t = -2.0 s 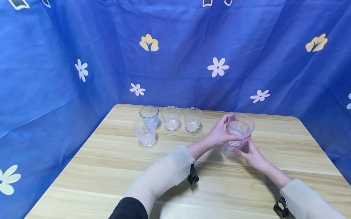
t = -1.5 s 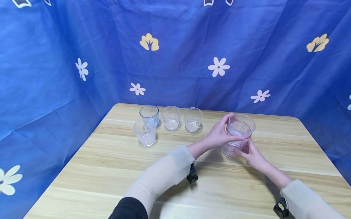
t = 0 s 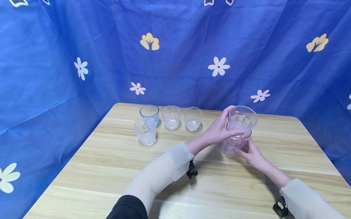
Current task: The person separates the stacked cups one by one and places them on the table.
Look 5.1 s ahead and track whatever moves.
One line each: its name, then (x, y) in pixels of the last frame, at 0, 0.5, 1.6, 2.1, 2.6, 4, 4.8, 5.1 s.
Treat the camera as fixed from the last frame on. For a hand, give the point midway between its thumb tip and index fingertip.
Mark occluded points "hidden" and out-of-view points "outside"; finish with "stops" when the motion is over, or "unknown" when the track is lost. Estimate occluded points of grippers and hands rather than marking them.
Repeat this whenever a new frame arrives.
clear plastic cup: (240, 121) (230, 109) (174, 135) (168, 138) (169, 134) stops
left hand: (232, 120) (219, 107) (162, 133) (157, 136) (157, 132) (176, 117) (223, 129) (227, 130)

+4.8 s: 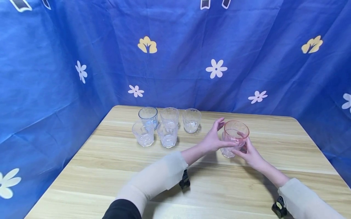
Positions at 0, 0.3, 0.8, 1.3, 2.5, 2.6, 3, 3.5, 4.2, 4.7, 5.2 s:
pink plastic cup: (235, 135) (235, 135) (236, 134) (236, 126) (196, 137) (193, 137) (193, 140) (192, 137) stops
clear plastic cup: (231, 147) (231, 147) (231, 146) (231, 145) (231, 143) (231, 143) (231, 143) (231, 143) (231, 143) (231, 143) (231, 138)
left hand: (221, 131) (224, 132) (227, 132) (227, 124) (186, 133) (184, 134) (183, 137) (183, 134) (182, 133) stops

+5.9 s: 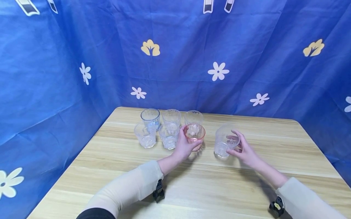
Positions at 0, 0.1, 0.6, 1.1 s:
clear plastic cup: (226, 142) (224, 142) (220, 141) (218, 140)
right hand: (221, 141) (219, 142) (215, 139) (213, 139)

